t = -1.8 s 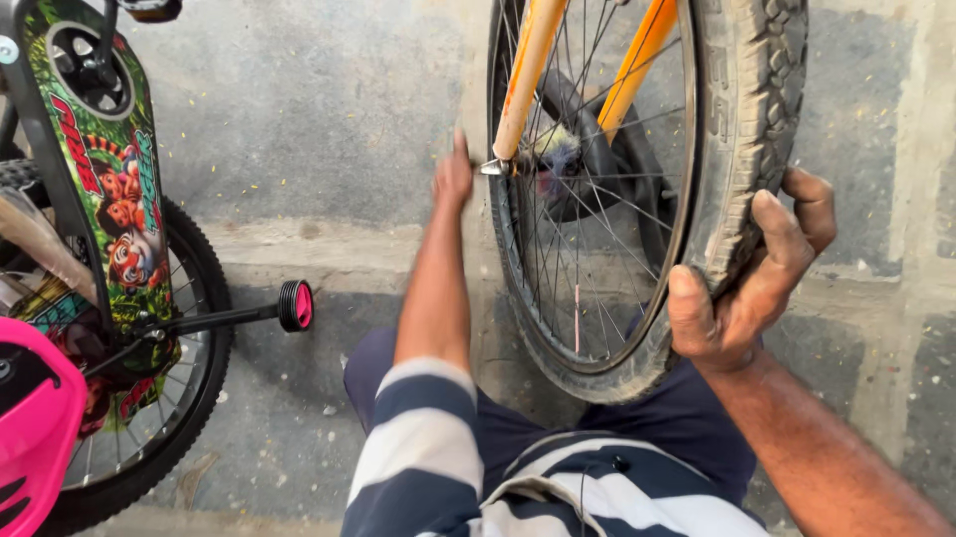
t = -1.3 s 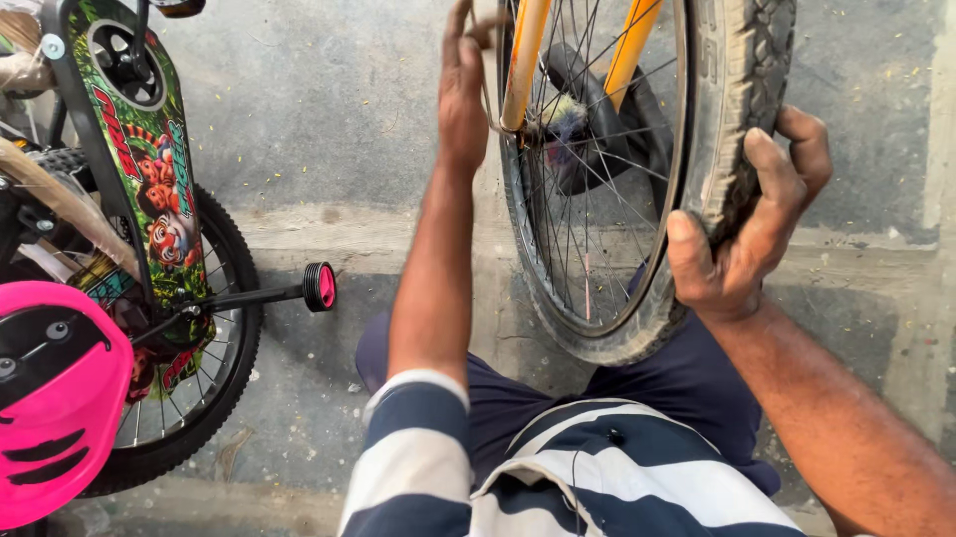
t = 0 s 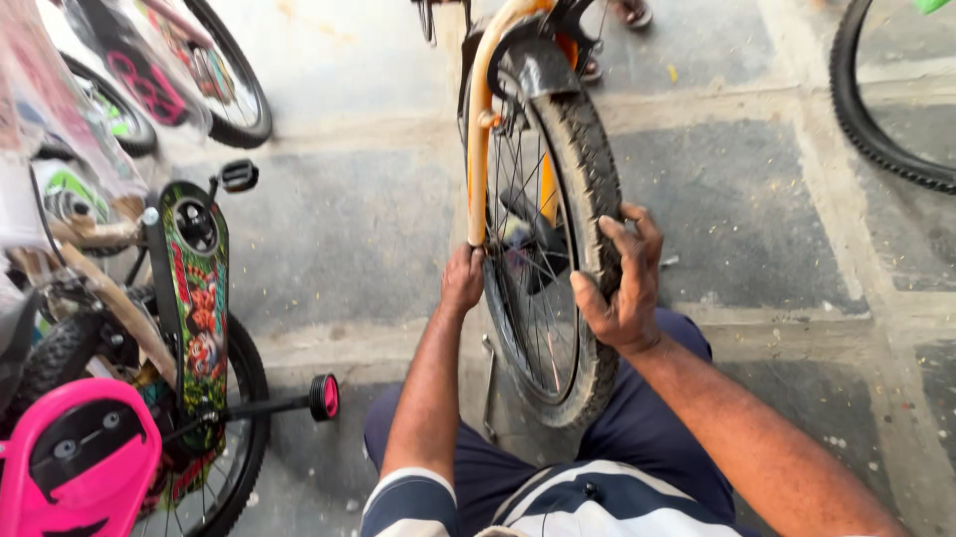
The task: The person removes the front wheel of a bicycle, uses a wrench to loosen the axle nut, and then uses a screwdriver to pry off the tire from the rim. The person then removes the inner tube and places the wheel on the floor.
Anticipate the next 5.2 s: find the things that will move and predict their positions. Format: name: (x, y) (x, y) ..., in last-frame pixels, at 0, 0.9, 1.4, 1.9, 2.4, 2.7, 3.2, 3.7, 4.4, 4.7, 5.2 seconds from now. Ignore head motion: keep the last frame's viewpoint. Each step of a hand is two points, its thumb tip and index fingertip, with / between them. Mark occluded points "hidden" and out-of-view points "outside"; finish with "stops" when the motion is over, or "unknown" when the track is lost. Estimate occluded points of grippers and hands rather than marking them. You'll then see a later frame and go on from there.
right hand: (578, 276)/(610, 222) (586, 287)/(615, 233) (589, 278)/(623, 220) (589, 274)/(621, 213) stops

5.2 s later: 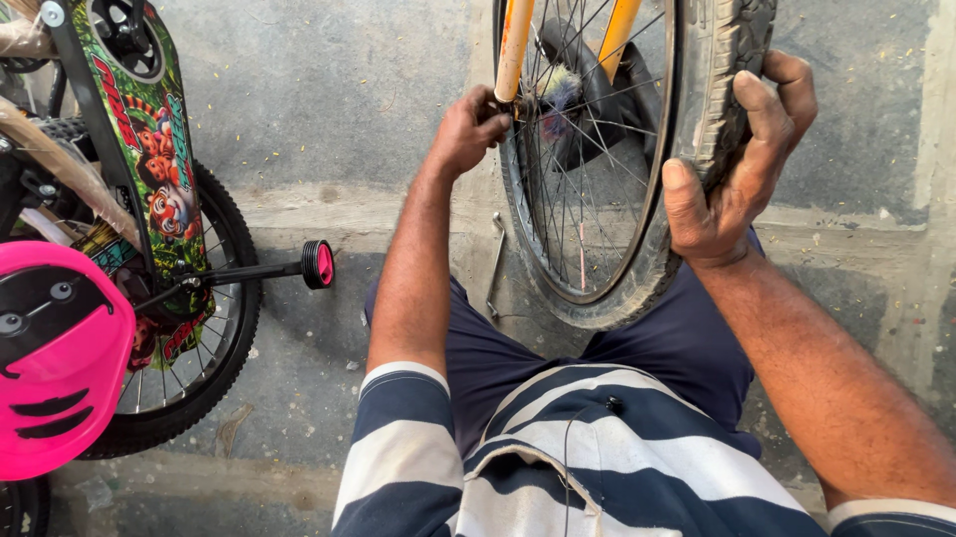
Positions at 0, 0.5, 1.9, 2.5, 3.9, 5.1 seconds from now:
bicycle front wheel with knobby tire: (630, 104) (628, 103) (630, 105) (612, 103) (466, 138) (514, 60)
black rubber inner tube: (597, 98) (597, 98) (597, 98) (597, 98) (674, 131) outside
left hand: (503, 117)/(499, 106) (510, 113)/(508, 103) (490, 110)/(485, 114) (524, 263)/(524, 276) (684, 225)/(629, 141) (745, 122)/(700, 10)
right hand: (672, 173)/(742, 82) (673, 171)/(743, 80) (676, 172)/(746, 78) (670, 163)/(746, 67) (622, 116)/(603, 106) outside

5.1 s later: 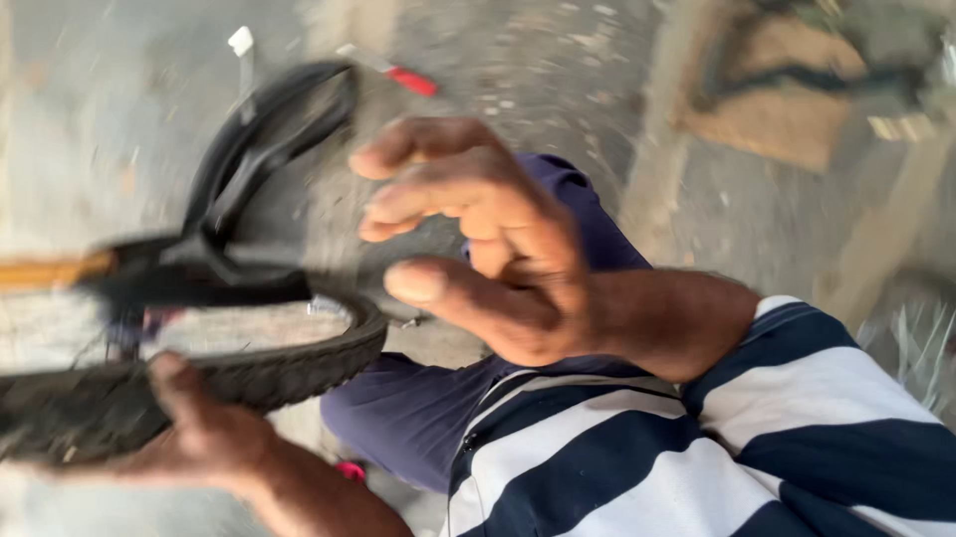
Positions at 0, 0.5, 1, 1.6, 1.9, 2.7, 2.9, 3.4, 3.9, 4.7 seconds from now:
bicycle front wheel with knobby tire: (164, 373) (277, 309) (277, 309) (277, 309) hidden hidden hidden hidden hidden hidden
right hand: (405, 270)/(387, 207) (717, 239)/(727, 227) (801, 277)/(811, 267) (935, 180)/(954, 177) (830, 168)/(863, 146) (871, 98)/(905, 86) (856, 96)/(886, 87) (848, 123)/(868, 125) (853, 61)/(873, 59) (880, 108)/(894, 110)

